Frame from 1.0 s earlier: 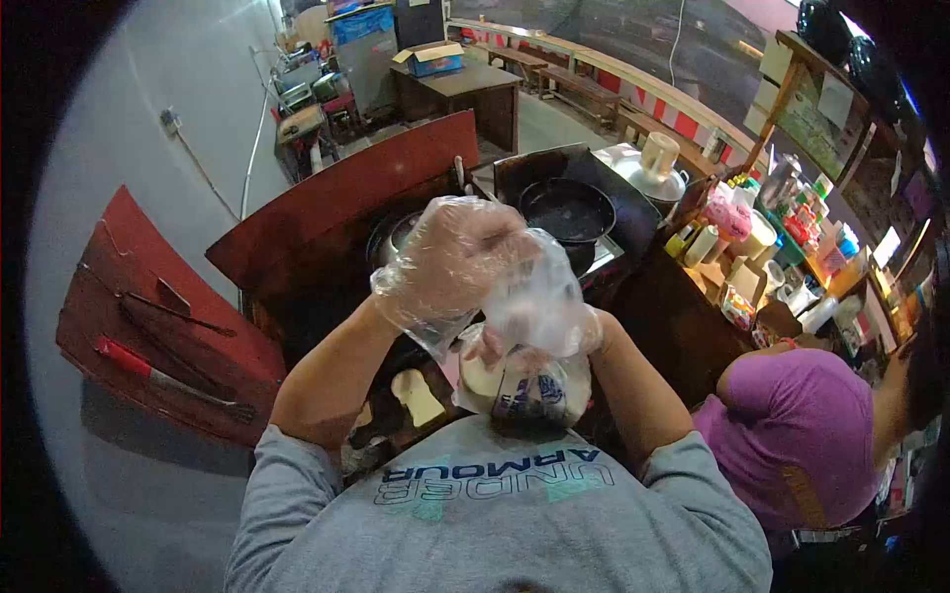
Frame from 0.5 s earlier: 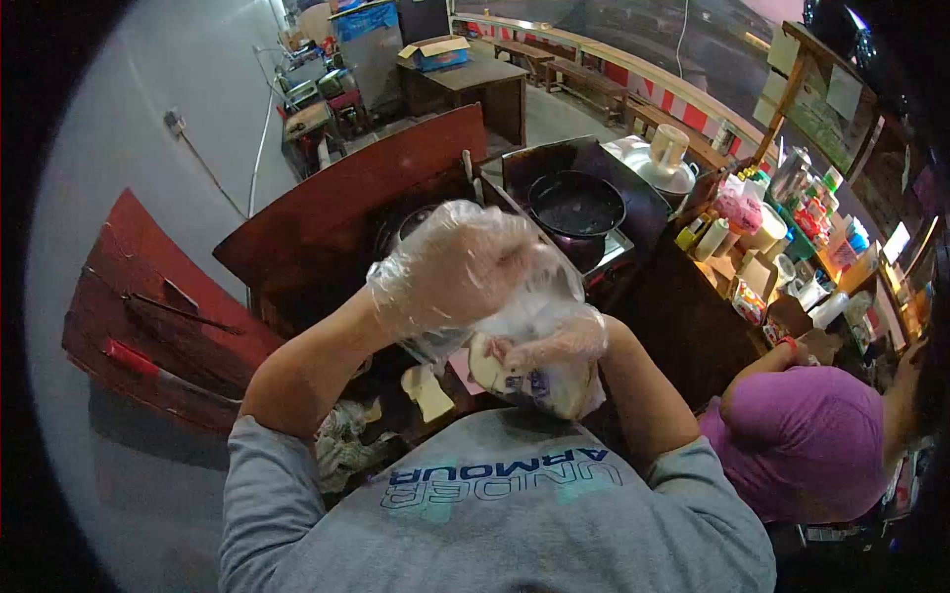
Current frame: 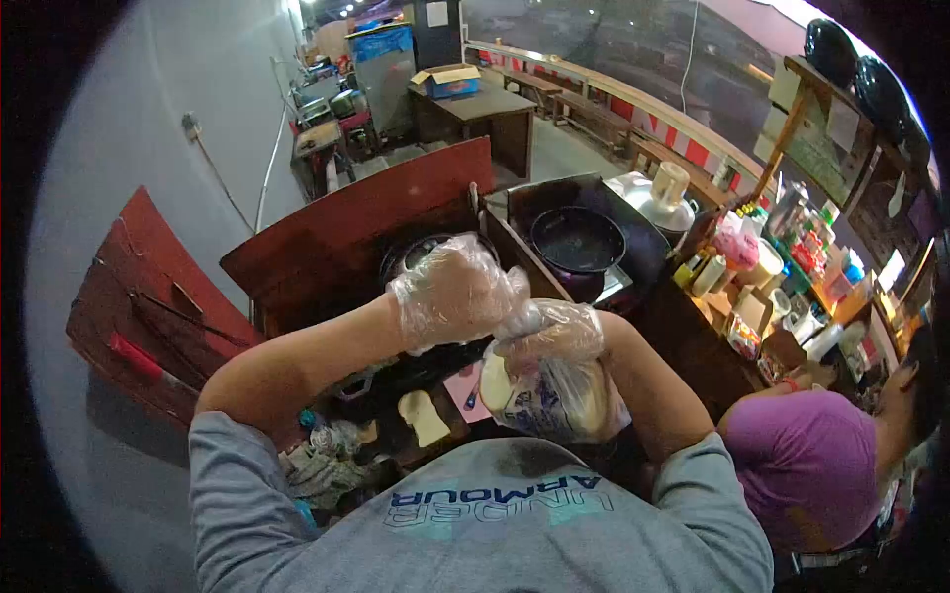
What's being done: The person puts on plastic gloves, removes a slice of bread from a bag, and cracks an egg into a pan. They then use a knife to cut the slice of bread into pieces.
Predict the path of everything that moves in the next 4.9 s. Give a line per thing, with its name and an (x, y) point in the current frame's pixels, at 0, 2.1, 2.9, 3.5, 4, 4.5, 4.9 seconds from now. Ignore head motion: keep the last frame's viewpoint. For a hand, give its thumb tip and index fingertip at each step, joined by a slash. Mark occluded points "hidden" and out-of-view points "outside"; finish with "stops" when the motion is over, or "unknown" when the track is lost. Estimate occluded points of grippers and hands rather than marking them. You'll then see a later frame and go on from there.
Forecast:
clear plastic bag of sliced bread: (549, 382) (531, 237) (536, 401) (495, 432) (502, 437) (506, 436) (516, 437)
left hand: (508, 308)/(520, 281) (537, 228)/(537, 242) (515, 337)/(520, 302) (467, 378)/(460, 371) (474, 380)/(475, 368) (482, 378)/(492, 370) (489, 382)/(488, 377)
right hand: (508, 354)/(510, 365) (549, 230)/(541, 213) (542, 333)/(530, 325) (481, 390)/(467, 380) (490, 396)/(478, 378) (488, 379)/(487, 371) (496, 379)/(492, 362)

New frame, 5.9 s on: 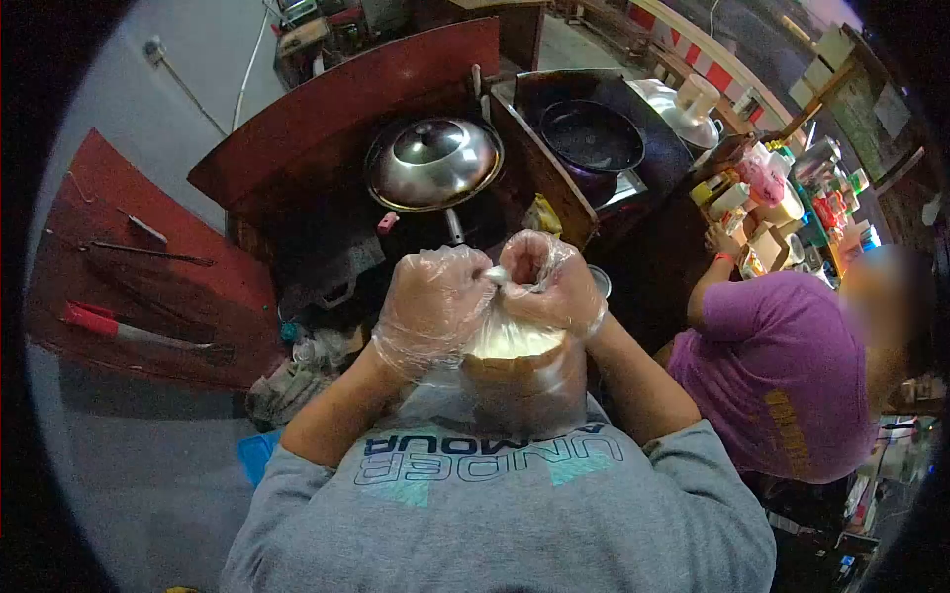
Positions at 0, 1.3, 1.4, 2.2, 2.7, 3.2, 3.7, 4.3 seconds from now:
clear plastic bag of sliced bread: (520, 363) (531, 387) (541, 389) (600, 320) (617, 312) (779, 193) (856, 251) (865, 340)
left hand: (489, 282)/(487, 270) (491, 327)/(489, 318) (499, 325)/(501, 319) (594, 267)/(595, 257) (618, 246)/(618, 238) (655, 202)/(644, 197) (636, 207)/(634, 192) (628, 214)/(627, 206)
right hand: (501, 292)/(505, 275) (514, 336)/(512, 317) (519, 343)/(518, 322) (568, 290)/(573, 247) (631, 266)/(619, 252) (815, 197)/(815, 198) (885, 234)/(892, 249) (893, 316)/(893, 328)

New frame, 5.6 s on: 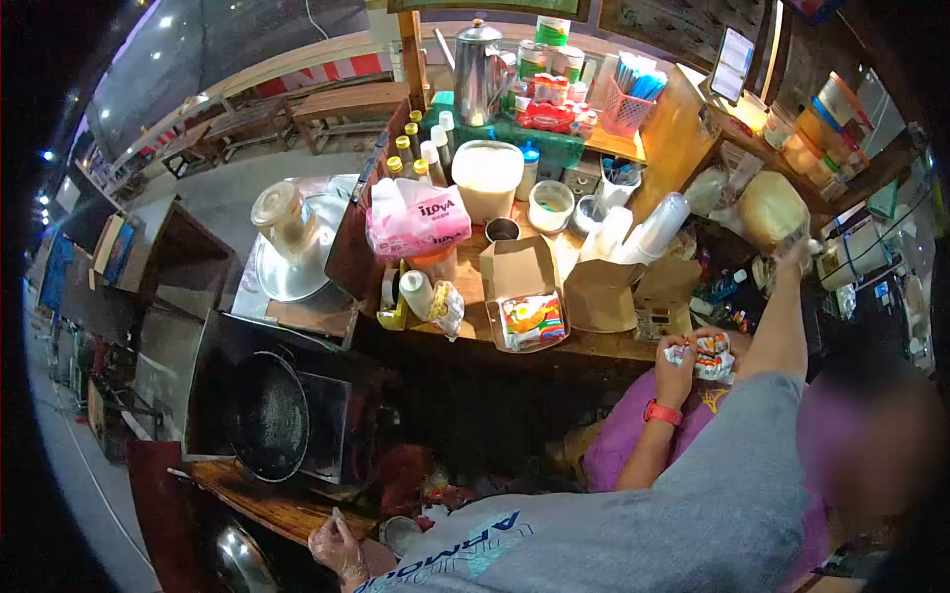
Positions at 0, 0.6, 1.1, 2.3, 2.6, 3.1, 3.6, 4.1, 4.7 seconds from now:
clear plastic bag of sliced bread: (772, 211) (776, 216) (758, 205) (757, 195) (477, 454) (276, 570) (245, 459) (468, 157) (653, 118)
left hand: (337, 521)/(333, 524) (339, 519)/(334, 522) (337, 520)/(334, 525) (329, 528)/(322, 528) (354, 509)/(400, 483) (234, 586)/(237, 524) (228, 568)/(213, 524) (320, 525)/(323, 526) (320, 524)/(321, 524)
right hand: (808, 230)/(799, 233) (785, 255)/(775, 243) (770, 235)/(760, 232) (688, 300)/(690, 295) (576, 417)/(564, 392) (333, 591)/(273, 507) (313, 451)/(264, 423) (540, 182)/(483, 143) (713, 193)/(689, 160)

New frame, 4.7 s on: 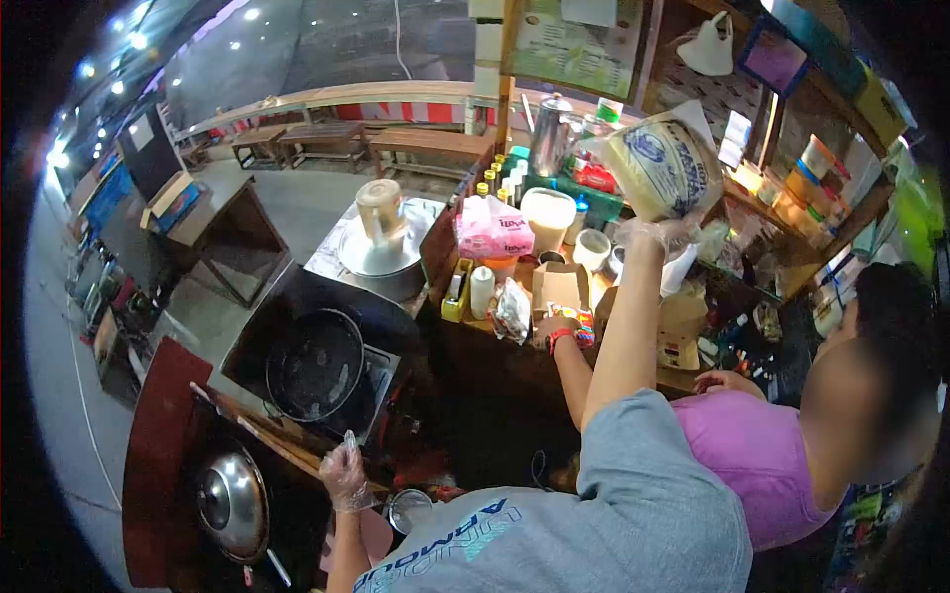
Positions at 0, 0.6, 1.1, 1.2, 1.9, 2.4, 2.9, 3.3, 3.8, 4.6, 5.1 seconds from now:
clear plastic bag of sliced bread: (663, 166) (752, 264) (758, 251) (758, 247) (751, 238) (750, 243) (748, 252) (753, 247) (748, 236) hidden hidden
left hand: (354, 446)/(353, 449) (358, 444)/(354, 449) (361, 444)/(355, 449) (362, 444)/(357, 449) (357, 459)/(353, 449) (366, 447)/(363, 438) (366, 447)/(363, 437) (355, 465)/(351, 447) (369, 447)/(368, 437) (331, 539)/(328, 531) outside
right hand: (698, 210)/(686, 194) (753, 277)/(743, 269) (772, 264)/(761, 258) (772, 264)/(760, 257) (765, 234)/(758, 235) (762, 227)/(753, 225) (750, 236)/(755, 247) (746, 230)/(756, 231) (743, 227)/(739, 231) (332, 404)/(331, 405) outside

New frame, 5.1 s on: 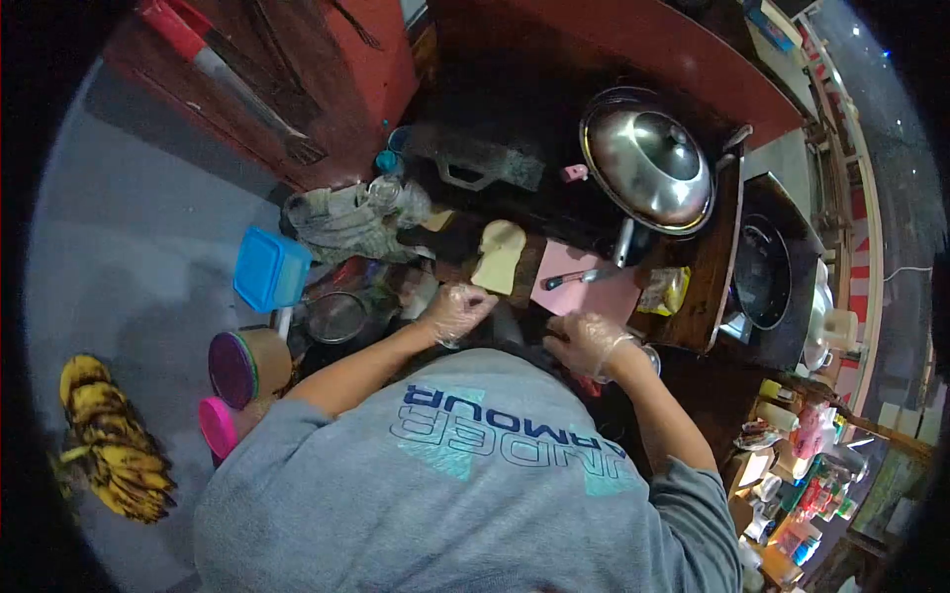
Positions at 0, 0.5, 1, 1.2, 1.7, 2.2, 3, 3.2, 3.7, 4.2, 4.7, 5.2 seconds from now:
white-handled kitchen knife: hidden hidden hidden (730, 150) (722, 144) (806, 176) (520, 307) (512, 305) (586, 303) (593, 294) stops
brown egg: hidden hidden hidden hidden hidden hidden hidden hidden hidden (625, 344) (679, 343) (762, 324)
left hand: (496, 305)/(491, 305) (557, 293)/(547, 289) (758, 171)/(750, 159) (739, 153)/(747, 136) (730, 150)/(737, 127) (800, 166)/(800, 152) (496, 325)/(501, 315) (485, 323)/(492, 311) (544, 305)/(564, 287) (563, 289)/(573, 269) (610, 318)/(621, 294) (751, 327)/(773, 314)
right hand: (558, 347)/(566, 335) (598, 448)/(603, 449) (623, 459)/(618, 465) (616, 465)/(611, 471) (659, 414)/(653, 415) (746, 302)/(729, 286) (533, 329)/(532, 316) (613, 287)/(625, 280) (640, 278)/(646, 282) (637, 341)/(627, 334) (687, 341)/(674, 340) (769, 340)/(747, 333)

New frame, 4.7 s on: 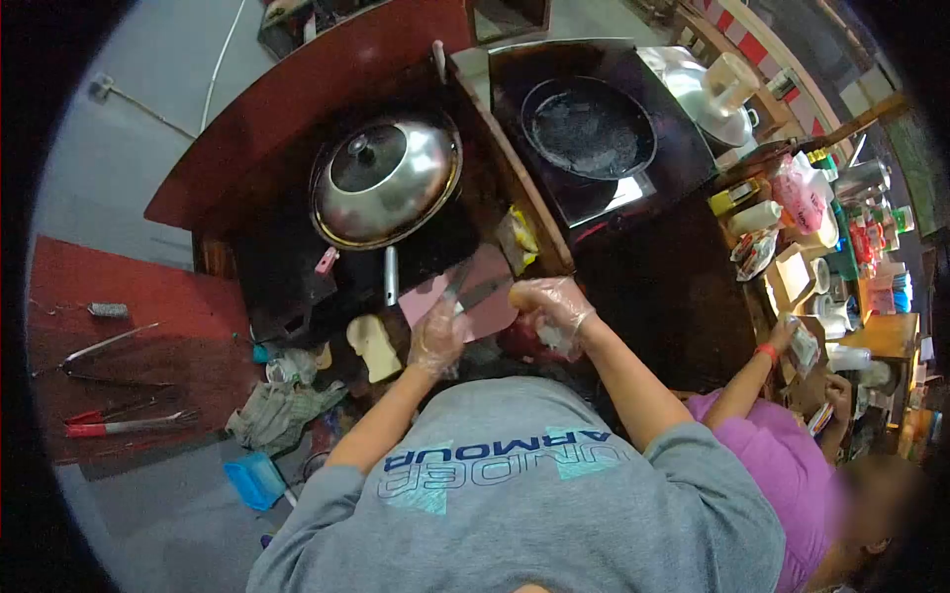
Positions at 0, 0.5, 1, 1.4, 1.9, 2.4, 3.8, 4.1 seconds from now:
brown egg: (520, 296) (560, 202) (521, 143) (532, 131) (609, 106) (597, 109) stops
left hand: (464, 324)/(455, 298) (554, 217)/(561, 178) (525, 156)/(521, 128) (540, 139)/(532, 112) (612, 101)/(610, 109) (607, 116)/(598, 114) (599, 116)/(592, 109) (601, 113)/(594, 106)
right hand: (522, 290)/(516, 297) (581, 209)/(560, 226) (617, 200)/(603, 203) (638, 155)/(627, 157) (617, 108)/(608, 103) (596, 108)/(598, 108) stops

